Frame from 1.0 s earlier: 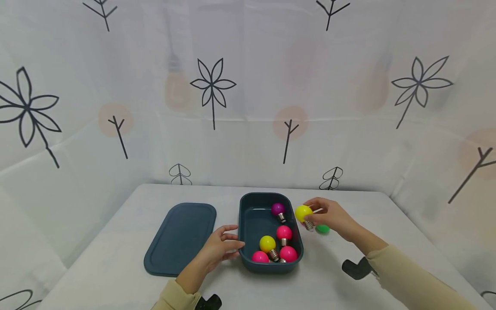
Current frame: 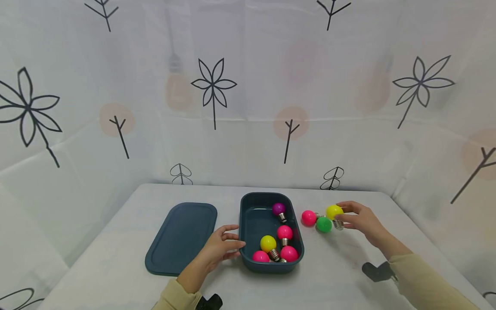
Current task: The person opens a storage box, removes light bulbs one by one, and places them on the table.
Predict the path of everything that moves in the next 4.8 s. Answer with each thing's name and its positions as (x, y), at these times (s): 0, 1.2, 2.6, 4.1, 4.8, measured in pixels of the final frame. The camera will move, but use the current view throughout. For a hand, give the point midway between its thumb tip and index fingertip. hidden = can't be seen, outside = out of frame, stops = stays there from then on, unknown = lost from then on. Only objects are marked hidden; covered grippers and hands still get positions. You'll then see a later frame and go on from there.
yellow light bulb: (335, 214) (335, 223) stops
right hand: (343, 212) (347, 219) (351, 222) (330, 206) (303, 199)

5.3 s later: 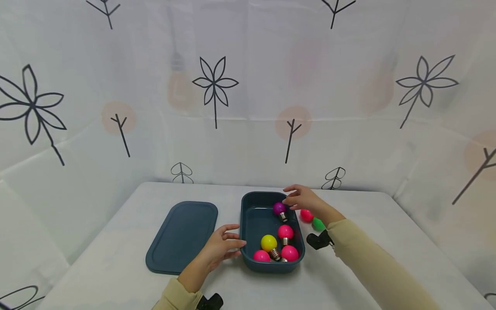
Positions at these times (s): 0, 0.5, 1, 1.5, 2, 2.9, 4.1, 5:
purple light bulb: (280, 210) (279, 213) (269, 217) (263, 223) (264, 213) (290, 212) (309, 226) (309, 229)
right hand: (292, 197) (282, 204) (275, 212) (270, 222) (270, 212) (297, 211) (319, 226) (323, 228)

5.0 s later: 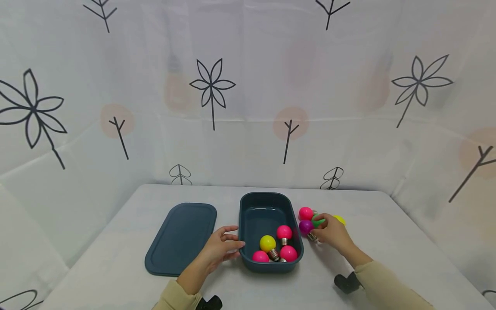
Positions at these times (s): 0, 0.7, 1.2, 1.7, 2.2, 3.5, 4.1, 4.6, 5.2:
pink light bulb: (284, 233) (284, 233) (284, 233) (284, 233) (284, 233) (267, 229) (270, 216) (288, 217) (312, 220)
right hand: (321, 228) (319, 216) (308, 211) (295, 209) (282, 216) (273, 228) (278, 214) (296, 214) (321, 219)

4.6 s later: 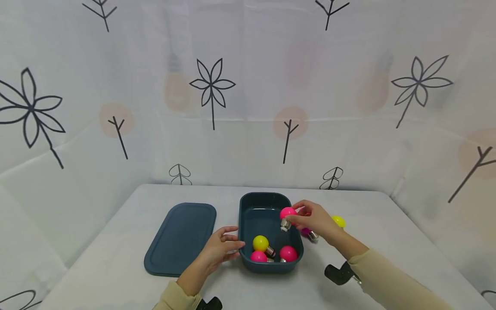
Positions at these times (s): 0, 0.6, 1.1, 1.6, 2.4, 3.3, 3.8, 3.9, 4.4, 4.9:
pink light bulb: (288, 217) (312, 221) (325, 227) (327, 233) (325, 234) stops
right hand: (296, 214) (321, 219) (335, 226) (338, 233) (340, 232) (333, 224) (318, 219) (316, 219) (306, 216) (295, 213)

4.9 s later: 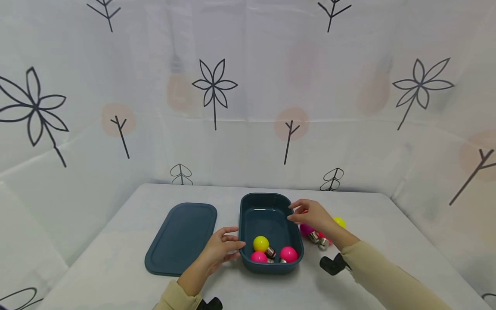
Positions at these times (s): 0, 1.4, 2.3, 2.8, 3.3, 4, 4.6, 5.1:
yellow light bulb: (262, 245) (262, 245) (260, 238) (269, 231) (281, 227) (307, 223) (326, 224) (338, 225)
right hand: (296, 214) (266, 230) (264, 237) (273, 228) (286, 223) (314, 220) (332, 222) (346, 224)

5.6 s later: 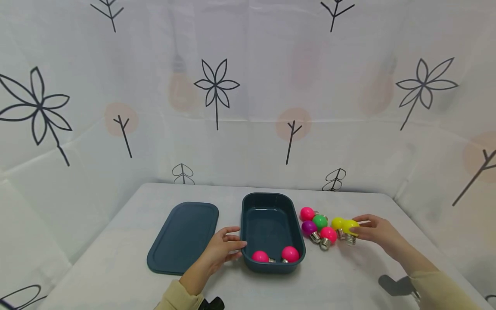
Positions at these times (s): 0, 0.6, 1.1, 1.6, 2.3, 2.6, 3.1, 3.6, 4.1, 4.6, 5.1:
yellow light bulb: (350, 230) (356, 235) (356, 238) (357, 238) (358, 240) (358, 240) (358, 240) (358, 240) (358, 240) hidden hidden
right hand: (360, 227) (367, 232) (366, 233) (369, 229) (373, 223) (368, 219) (353, 215) (339, 212) (326, 209) (314, 208) (301, 205)

